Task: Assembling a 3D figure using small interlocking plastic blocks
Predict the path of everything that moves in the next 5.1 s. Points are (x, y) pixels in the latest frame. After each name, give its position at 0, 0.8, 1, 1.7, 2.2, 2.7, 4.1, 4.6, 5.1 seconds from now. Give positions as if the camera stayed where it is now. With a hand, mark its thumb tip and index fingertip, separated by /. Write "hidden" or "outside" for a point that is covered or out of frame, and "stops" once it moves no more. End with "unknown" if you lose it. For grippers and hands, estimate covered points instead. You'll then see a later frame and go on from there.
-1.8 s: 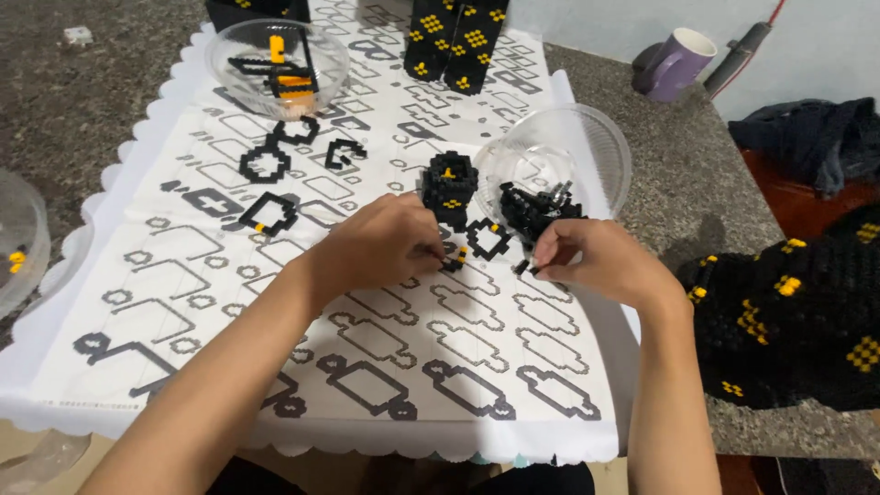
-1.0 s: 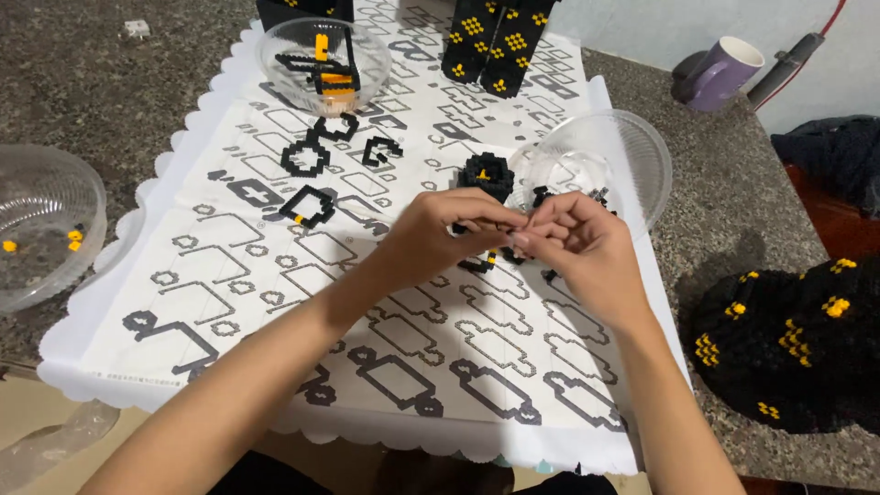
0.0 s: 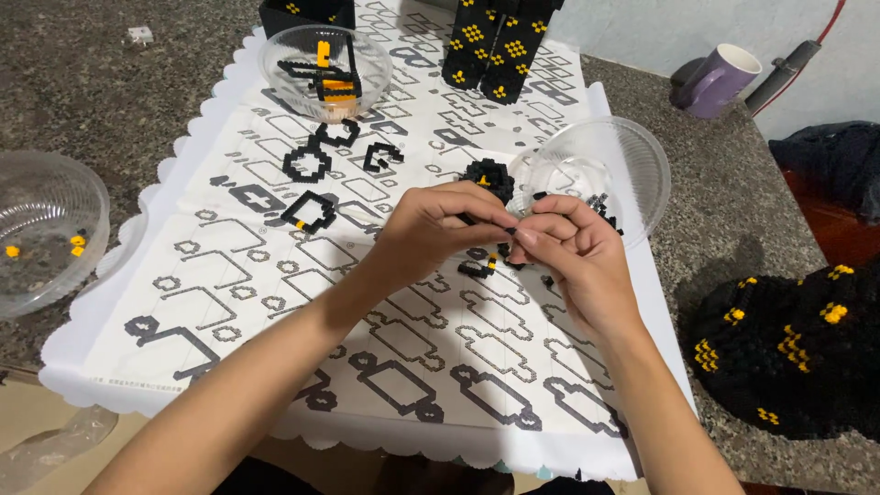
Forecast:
small black and yellow open block frame: (480, 267) (480, 267) (480, 267) (480, 267) (480, 267) (480, 267) (496, 253) (501, 232) (504, 235)
left hand: (505, 235)/(513, 223) (507, 234)/(510, 222) (505, 232)/(509, 218) (502, 230)/(504, 222) (496, 225)/(500, 217) (476, 212)/(483, 203) (471, 250)/(481, 244) (473, 243)/(482, 235) (481, 243)/(491, 232)
right hand: (524, 238)/(535, 211) (523, 235)/(533, 220) (523, 234)/(524, 221) (522, 234)/(528, 213) (510, 238)/(513, 220) (491, 271)/(496, 255) (493, 266)/(498, 234) (488, 250)/(514, 200) (489, 249)/(494, 223)

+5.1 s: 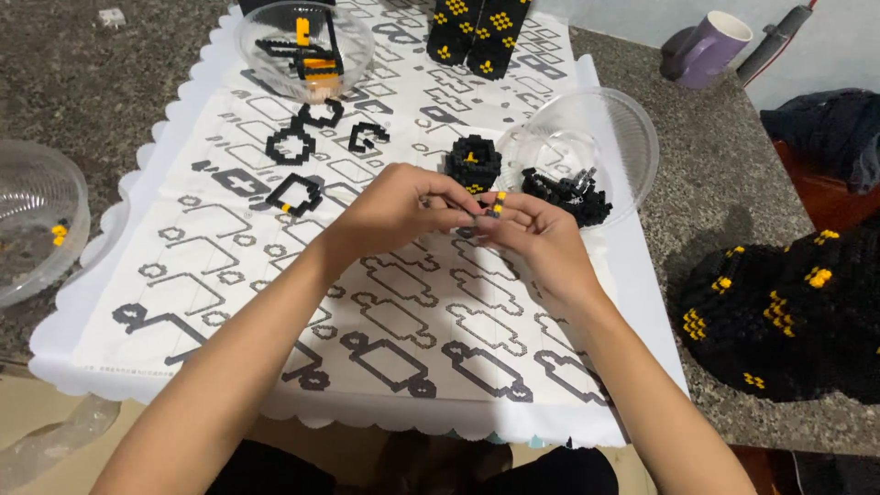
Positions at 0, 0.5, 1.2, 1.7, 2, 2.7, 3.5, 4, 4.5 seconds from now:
small black and yellow open block frame: (492, 212) (496, 200) (495, 201) (495, 202) (496, 201) (493, 205) (489, 206) (482, 222) (461, 243)
small white stick tool: hidden hidden hidden hidden hidden hidden hidden (418, 198) (438, 208)
left hand: (468, 221)/(478, 208) (462, 202)/(472, 190) (465, 204)/(473, 195) (467, 202)/(475, 194) (468, 205)/(477, 198) (468, 207)/(479, 197) (468, 208)/(476, 199) (443, 219)/(452, 205) (433, 217)/(444, 210)
right hand: (476, 226)/(481, 200) (489, 205)/(485, 201) (482, 212)/(486, 197) (477, 221)/(484, 197) (476, 226)/(485, 196) (475, 229)/(482, 199) (474, 230)/(482, 198) (472, 247)/(476, 208) (470, 261)/(471, 218)

